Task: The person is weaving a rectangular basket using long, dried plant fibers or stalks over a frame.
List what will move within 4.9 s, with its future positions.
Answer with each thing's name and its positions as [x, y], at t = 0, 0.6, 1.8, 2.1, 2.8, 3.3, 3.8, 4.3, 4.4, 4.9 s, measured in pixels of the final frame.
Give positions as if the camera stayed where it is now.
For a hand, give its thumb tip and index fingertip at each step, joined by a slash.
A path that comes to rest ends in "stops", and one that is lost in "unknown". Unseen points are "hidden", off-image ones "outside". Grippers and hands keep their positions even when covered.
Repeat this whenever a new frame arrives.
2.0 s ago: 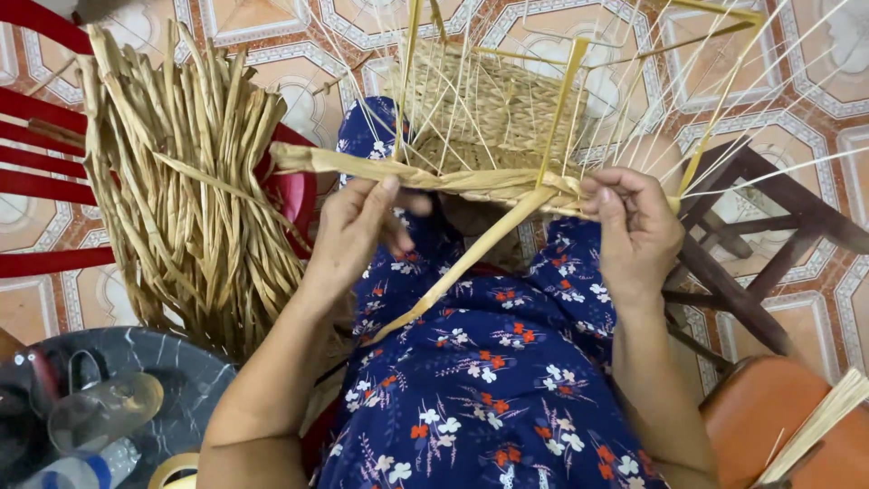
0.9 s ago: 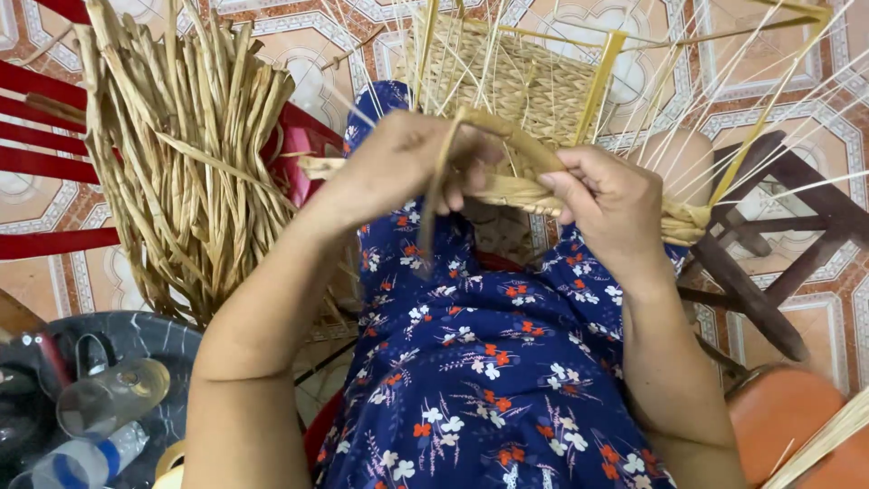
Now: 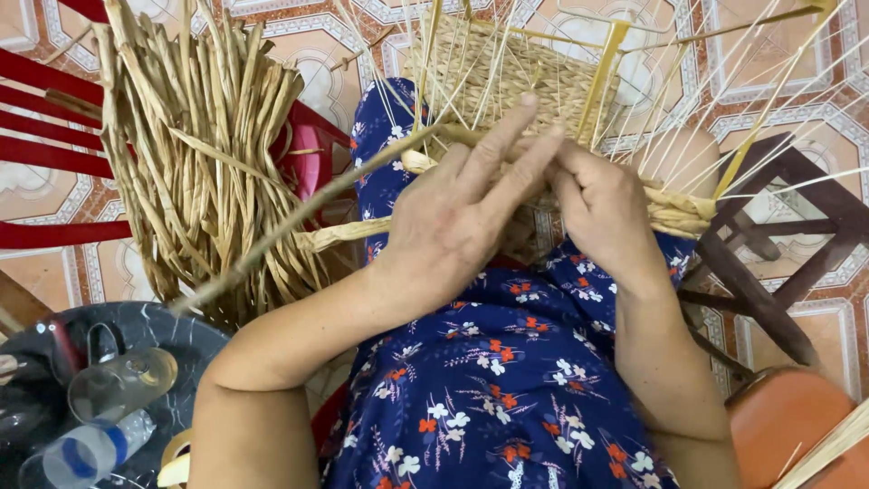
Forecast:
rectangular basket frame with partly woven sides: [597, 122] [591, 122] [591, 130] [595, 131] [587, 133] [580, 129] [584, 128] stops
dried weaving strand: [360, 174] [377, 227] [356, 225] [332, 264] [322, 182] [444, 71] [505, 64] [350, 166] [344, 178] [352, 186]
left hand: [498, 192]/[551, 132] [498, 232]/[517, 181] [544, 192]/[539, 178] [467, 188]/[475, 143] [445, 181]/[462, 165] [469, 158]/[449, 165] [505, 151]/[500, 155] [438, 172]/[423, 160] [424, 180]/[411, 164] [410, 171]/[425, 154]
right hand: [558, 165]/[542, 143] [556, 163]/[562, 142] [527, 162]/[523, 154] [518, 181]/[519, 167] [500, 188]/[501, 156] [502, 159]/[506, 149] [511, 140]/[510, 139] [493, 155]/[501, 147] [494, 152]/[503, 142] [474, 187]/[479, 154]

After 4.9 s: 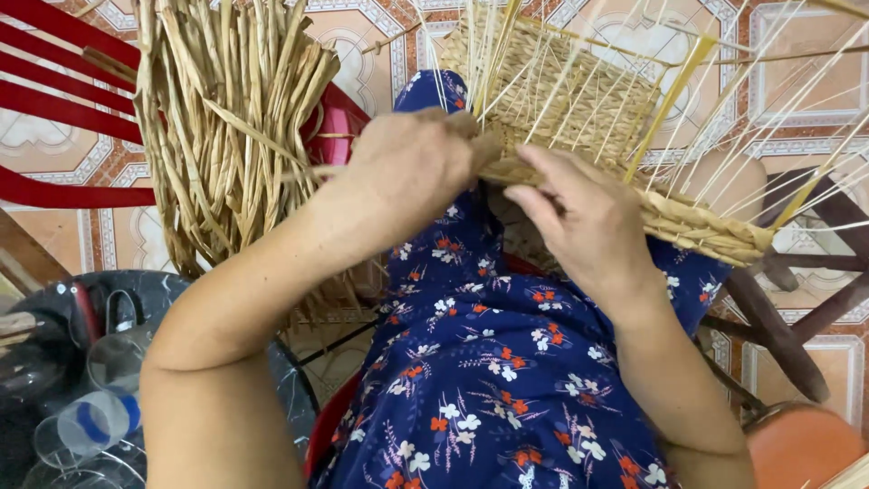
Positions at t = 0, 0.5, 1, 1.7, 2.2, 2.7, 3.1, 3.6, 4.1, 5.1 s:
rectangular basket frame with partly woven sides: [649, 133] [639, 137] [638, 130] [640, 125] [628, 127] [631, 124] [637, 124] [639, 124] [661, 129] [629, 129]
dried weaving strand: [394, 170] [385, 163] [359, 200] [352, 169] [478, 68] [512, 85] [480, 96] [439, 110] [396, 124] [412, 205]
left hand: [455, 162]/[473, 145] [508, 131]/[506, 129] [531, 182]/[531, 158] [459, 180]/[476, 153] [481, 145]/[458, 143] [527, 150]/[520, 138] [461, 143]/[427, 119] [458, 160]/[458, 148] [466, 149]/[444, 127] [411, 139]/[411, 119]
right hand: [521, 184]/[532, 151] [536, 156]/[544, 145] [531, 150]/[526, 144] [565, 123]/[577, 109] [504, 142]/[507, 136] [510, 136]/[509, 121] [494, 155]/[493, 132] [536, 117]/[548, 105] [489, 130]/[502, 120] [511, 127]/[505, 103]

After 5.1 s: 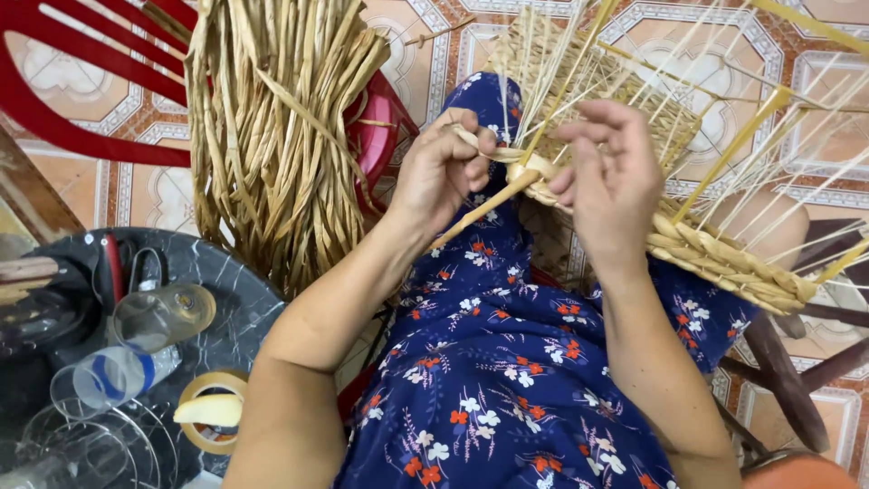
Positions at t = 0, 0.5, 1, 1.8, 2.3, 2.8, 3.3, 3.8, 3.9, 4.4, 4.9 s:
rectangular basket frame with partly woven sides: [706, 163] [681, 131] [667, 120] [701, 160] [718, 162] [717, 167] [721, 166] [720, 163] [723, 162] [750, 176] [729, 110]
dried weaving strand: [482, 208] [482, 208] [482, 208] [482, 208] [482, 208] [482, 208] [482, 208] [521, 186] [533, 173] [658, 145] [867, 98]
long dried stalk with bent tip: [315, 122] [315, 122] [315, 130] [434, 240] [332, 190] [391, 162] [387, 124] [387, 109] [383, 106] [400, 117] [581, 168]
left hand: [468, 143]/[471, 122] [280, 81]/[279, 67] [302, 95]/[296, 110] [425, 248]/[422, 233] [470, 136]/[488, 112] [532, 153]/[528, 146] [538, 165]/[539, 157] [519, 219]/[537, 148] [528, 184]/[534, 159] [530, 149]/[513, 145] [419, 39]/[420, 29]
right hand: [575, 144]/[573, 119] [674, 198]/[673, 193] [659, 200]/[661, 190] [565, 283]/[585, 236] [587, 162]/[592, 125] [561, 159]/[578, 141] [566, 164]/[577, 141] [567, 163]/[573, 143] [564, 164]/[572, 144] [535, 155]/[562, 140] outside

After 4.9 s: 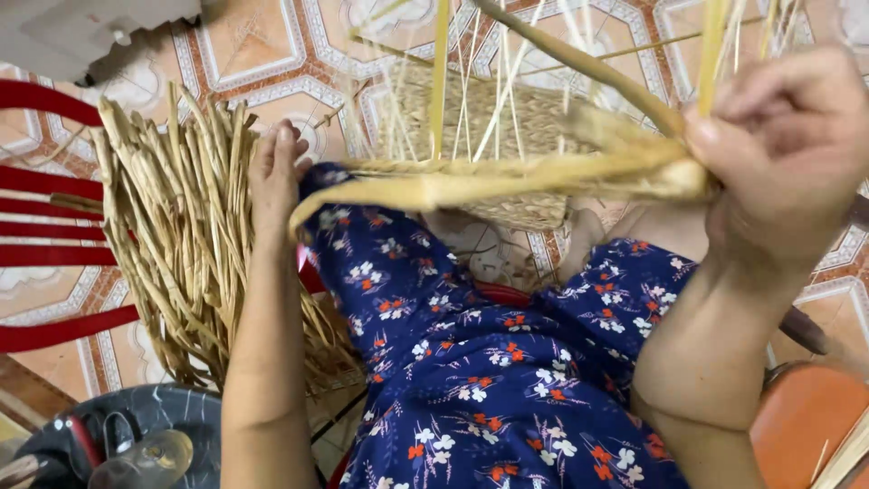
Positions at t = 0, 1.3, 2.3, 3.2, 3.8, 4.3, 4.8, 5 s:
rectangular basket frame with partly woven sides: [523, 102] [517, 157] [504, 155] stops
dried weaving strand: [584, 65] [665, 213] hidden hidden hidden hidden hidden hidden
long dried stalk with bent tip: [434, 190] [520, 332] [528, 361] [531, 372] [526, 372] [478, 314] [515, 307] [564, 322]
left hand: [286, 130]/[289, 119] [361, 169]/[343, 146] [646, 223]/[638, 229] [621, 223]/[612, 221] [661, 274]/[638, 219] [581, 241]/[594, 227] [595, 213]/[606, 204] [628, 222]/[623, 215]
right hand: [685, 123]/[722, 117] [682, 237]/[678, 219] [668, 229]/[668, 221] [644, 231]/[642, 223] [644, 216]/[648, 214] [630, 249]/[632, 214] [632, 227]/[637, 218] [642, 228]/[645, 213]

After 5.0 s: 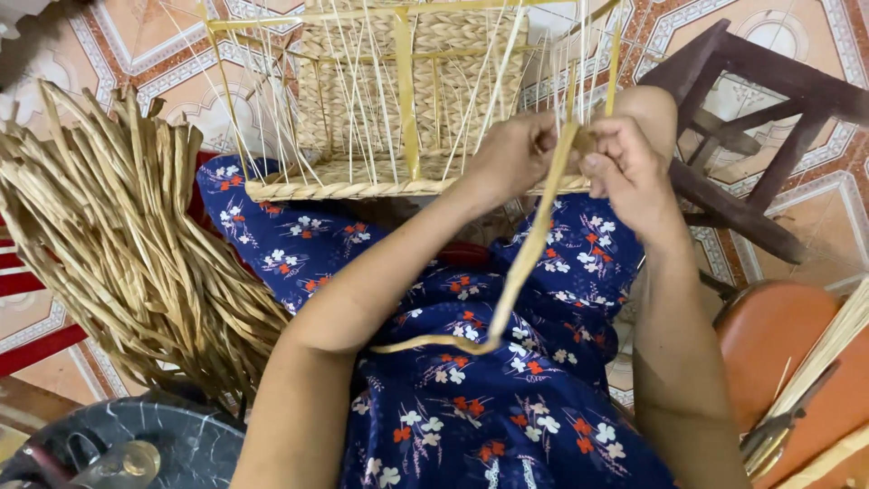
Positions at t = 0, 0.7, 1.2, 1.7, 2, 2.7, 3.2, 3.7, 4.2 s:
rectangular basket frame with partly woven sides: [418, 102] [415, 101] [417, 98] [418, 101] [417, 103] [416, 106] [419, 103] [421, 103] [432, 130]
long dried stalk with bent tip: [520, 272] [421, 60] [425, 179] [415, 184] [406, 129] [444, 284] [443, 264] [413, 226] [433, 268]
left hand: [571, 151]/[567, 144] [538, 179]/[535, 150] [522, 176]/[502, 197] [534, 184]/[532, 161] [522, 177]/[519, 157] [522, 185]/[529, 175] [566, 168]/[560, 162] [526, 183]/[527, 166] [336, 197]/[330, 185]
right hand: [587, 155]/[589, 137] [569, 173]/[559, 156] [565, 151]/[573, 147] [599, 143]/[597, 134] [549, 171]/[549, 146] [559, 160]/[555, 143] [567, 157]/[550, 138] [559, 153]/[562, 148] [623, 155]/[628, 143]

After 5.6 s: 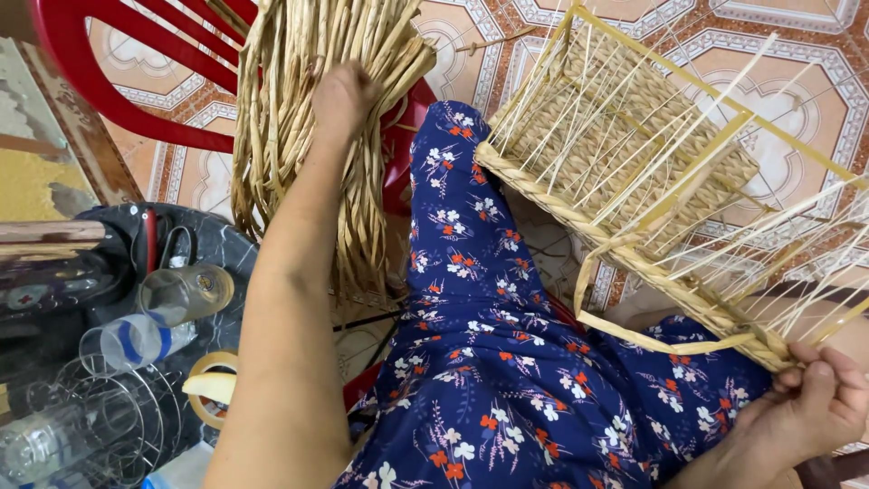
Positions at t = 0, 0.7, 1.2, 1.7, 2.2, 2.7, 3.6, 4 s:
rectangular basket frame with partly woven sides: [672, 190] [673, 188] [729, 188] [719, 182] [718, 182] [716, 180] [705, 173] [714, 179]
long dried stalk with bent tip: [581, 312] [581, 312] [581, 312] [581, 312] [581, 312] [581, 312] [566, 255] [565, 230]
long dried tapered stalk: hidden [370, 47] [628, 215] [580, 251] [581, 250] [576, 228] [580, 233] [589, 216]
left hand: [377, 87]/[364, 87] [381, 28]/[386, 30] [645, 225]/[664, 212] [735, 304]/[732, 292] [766, 308]/[766, 293] [756, 308]/[756, 297] [706, 322]/[763, 295] [700, 305]/[739, 290]
right hand: [824, 361]/[828, 352] [840, 362]/[849, 348] [773, 320]/[794, 317] [817, 365]/[816, 355] [769, 320]/[815, 306] [773, 343]/[785, 351] [790, 286]/[795, 291] [747, 315]/[778, 283]

